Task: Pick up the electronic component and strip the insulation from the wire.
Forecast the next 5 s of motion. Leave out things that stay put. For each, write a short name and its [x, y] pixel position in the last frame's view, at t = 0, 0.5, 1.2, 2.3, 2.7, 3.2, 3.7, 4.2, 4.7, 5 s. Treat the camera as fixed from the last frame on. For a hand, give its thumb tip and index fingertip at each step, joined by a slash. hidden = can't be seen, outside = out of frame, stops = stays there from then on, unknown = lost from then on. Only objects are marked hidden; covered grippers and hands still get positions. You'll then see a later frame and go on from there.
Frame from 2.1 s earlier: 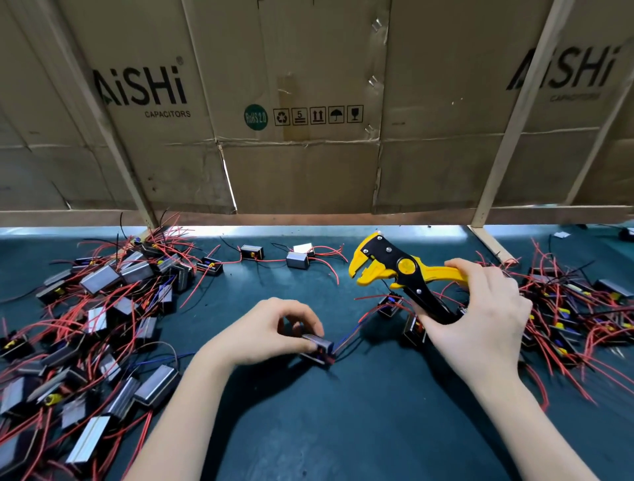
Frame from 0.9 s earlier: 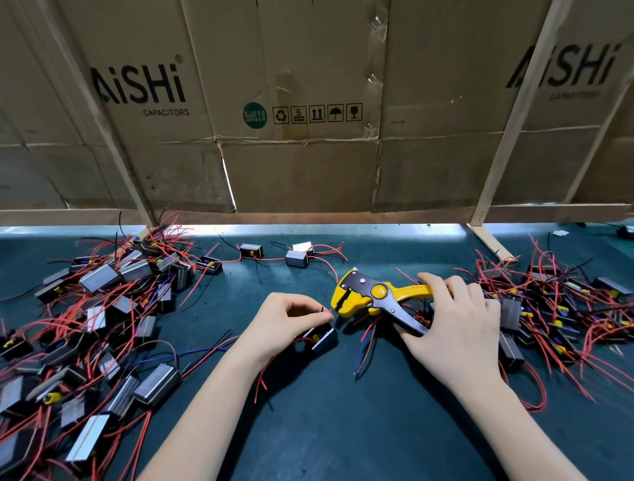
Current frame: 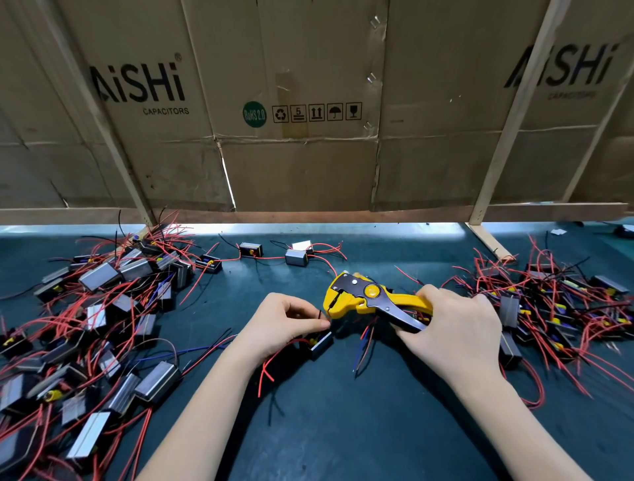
yellow and black wire stripper: [371, 294] [384, 284] [365, 290] [401, 265] [414, 259] [417, 258] [416, 260] stops
black wired component: [318, 342] [319, 344] [321, 344] [380, 299] stops
black wired component: [164, 296] [164, 296] [164, 296] [164, 296] [174, 295] [186, 294] [196, 294] [255, 311] [286, 321] [312, 327]
left hand: [329, 327]/[323, 328] [324, 327]/[327, 326] [327, 322]/[329, 328] [343, 316]/[350, 283] [184, 304]/[166, 288] [180, 291]/[173, 289] [198, 293]/[170, 289] [245, 293]/[241, 279] [276, 313]/[289, 302] [300, 319]/[297, 326]
right hand: [402, 328]/[426, 317] [405, 313]/[435, 281] [393, 314]/[417, 285] [415, 301]/[448, 264] [420, 293]/[458, 262] [421, 293]/[457, 264] stops

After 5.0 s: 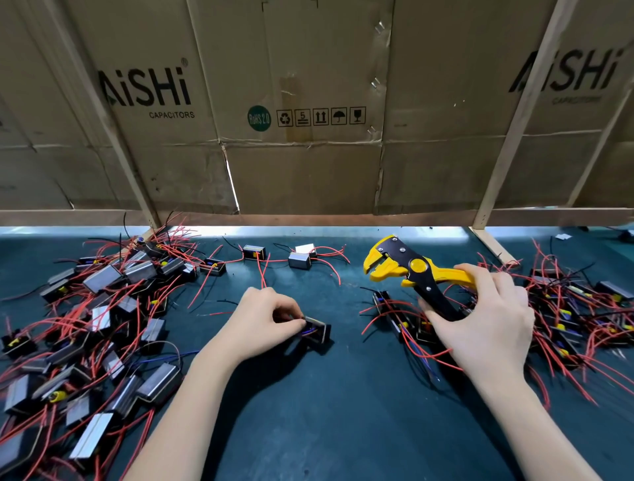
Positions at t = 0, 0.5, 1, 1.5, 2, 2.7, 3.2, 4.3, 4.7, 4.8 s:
yellow and black wire stripper: [418, 267] [419, 267] [418, 268] [407, 271] [399, 278] [441, 250] [412, 255] [421, 262] [421, 268] [413, 271]
black wired component: [315, 331] [338, 339] [323, 353] [315, 358] [333, 331] hidden hidden hidden hidden hidden
black wired component: hidden hidden hidden hidden [292, 300] [284, 298] [298, 306] [260, 285] stops
left hand: [303, 322]/[300, 329] [327, 314]/[317, 310] [299, 325]/[315, 336] [335, 318]/[300, 325] [340, 337]/[341, 315] [269, 258]/[278, 251] [344, 316]/[347, 308] [334, 300]/[341, 304] [329, 294]/[335, 305] [331, 294]/[332, 303]
right hand: [423, 302]/[459, 273] [427, 306]/[460, 273] [428, 307]/[460, 274] [400, 308]/[432, 281] [411, 309]/[441, 287] [425, 312]/[403, 280] [403, 300]/[404, 302] [417, 301]/[451, 278] [421, 309]/[456, 287] [416, 312]/[451, 288]

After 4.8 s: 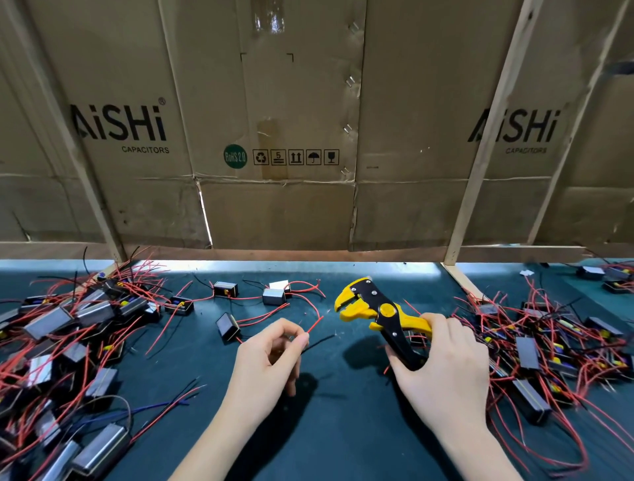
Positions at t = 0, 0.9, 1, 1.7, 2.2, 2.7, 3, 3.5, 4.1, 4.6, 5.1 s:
yellow and black wire stripper: [386, 311] [371, 318] [371, 318] [376, 320] [369, 323] [368, 324] [380, 317] [367, 325] [369, 319] [384, 313] [427, 286]
black wired component: hidden hidden hidden hidden [271, 398] [275, 399] hidden hidden hidden hidden [413, 361]
left hand: [302, 338]/[304, 348] [304, 340]/[306, 349] [304, 340]/[306, 350] [296, 334]/[298, 338] [313, 358]/[306, 354] [295, 345]/[307, 346] [305, 345]/[309, 355] [305, 344]/[309, 355] [300, 345]/[304, 358] [296, 353]/[295, 362] [319, 364]/[345, 348]
right hand: [391, 355]/[424, 329] [382, 358]/[407, 339] [383, 360]/[407, 343] [383, 357]/[416, 331] [373, 360]/[404, 335] [373, 361]/[403, 336] [386, 355]/[420, 329] [379, 358]/[409, 327] [382, 353]/[409, 334] [391, 343]/[426, 321] [409, 316]/[443, 303]

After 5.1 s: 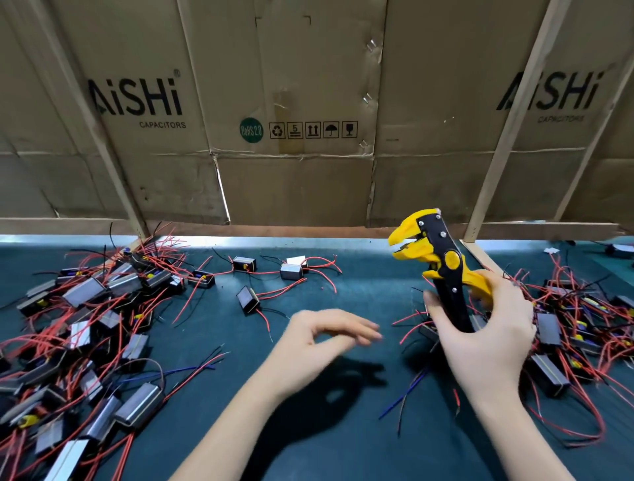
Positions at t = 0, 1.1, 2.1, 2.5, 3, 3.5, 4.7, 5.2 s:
yellow and black wire stripper: [448, 261] [408, 285] [379, 301] [380, 303] [381, 302] [393, 292] [378, 302] [407, 281]
black wired component: [248, 300] [277, 314] [306, 331] [306, 331] [300, 363] [300, 362] [304, 359] [316, 361]
left hand: [337, 335]/[363, 320] [300, 304]/[297, 308] [326, 323]/[327, 331] [327, 324]/[327, 324] [326, 327]/[329, 331] [329, 330]/[331, 347] [328, 320]/[324, 345] [333, 333]/[319, 306]
right hand: [429, 290]/[464, 277] [409, 321]/[448, 300] [394, 334]/[421, 317] [396, 338]/[422, 327] [396, 341]/[423, 324] [405, 325]/[439, 298] [400, 331]/[425, 325] [411, 312]/[444, 284]

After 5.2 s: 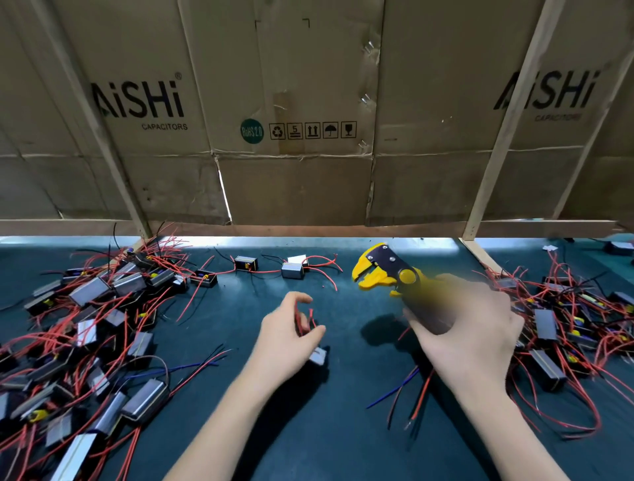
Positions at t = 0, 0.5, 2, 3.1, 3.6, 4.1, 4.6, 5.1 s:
yellow and black wire stripper: [406, 278] [385, 285] [414, 273] [408, 289] [410, 288] [412, 287] [412, 287] [407, 279]
black wired component: [317, 356] [393, 333] stops
black wired component with yellow spot: [205, 279] [205, 279] [323, 332] [298, 279] stops
black wired component: hidden hidden hidden hidden [181, 289] [313, 411] [329, 383] [326, 347]
left hand: [333, 329]/[320, 304] [274, 290]/[278, 275] [307, 313]/[302, 311] [217, 291]/[207, 264] [201, 276]/[202, 266] [316, 313]/[305, 340] [360, 360]/[354, 351] [342, 352]/[333, 338]
right hand: [409, 308]/[442, 281] [376, 329]/[400, 294] [397, 314]/[429, 292] [412, 324]/[442, 300] [412, 323]/[443, 302] [414, 322]/[443, 298] [415, 322]/[443, 296] [404, 311]/[444, 283]

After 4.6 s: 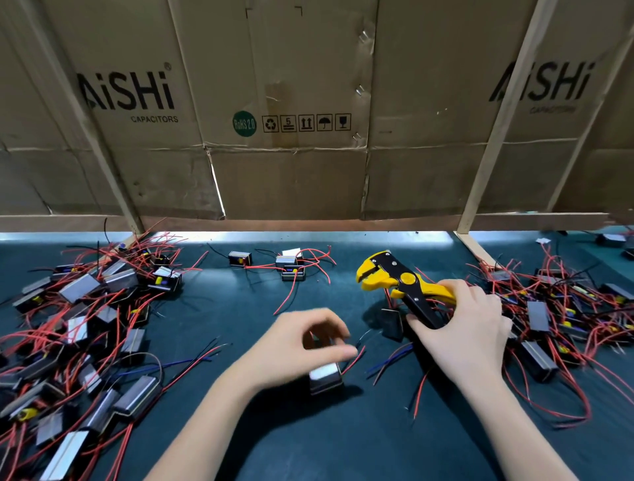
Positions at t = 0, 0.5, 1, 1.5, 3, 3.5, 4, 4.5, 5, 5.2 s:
yellow and black wire stripper: [407, 281] [402, 273] [413, 266] [409, 268] [379, 286] [382, 286] [393, 282] [383, 290] [375, 299] [378, 298]
black wired component: [324, 377] [321, 341] [315, 344] [308, 346] [297, 319] [296, 320] hidden hidden hidden hidden
left hand: [355, 354]/[349, 345] [337, 346]/[328, 332] [318, 323]/[321, 324] [319, 310]/[323, 315] [321, 312]/[323, 321] [321, 314]/[323, 323] [320, 302]/[325, 322] [326, 312]/[328, 319] [319, 314]/[320, 313] [321, 317]/[325, 322]
right hand: [410, 315]/[438, 290] [399, 305]/[439, 277] [401, 294]/[435, 282] [404, 298]/[444, 282] [395, 317]/[421, 296] [398, 317]/[424, 302] [400, 310]/[440, 291] [392, 322]/[427, 301] [385, 332]/[418, 307] [388, 331]/[422, 306]

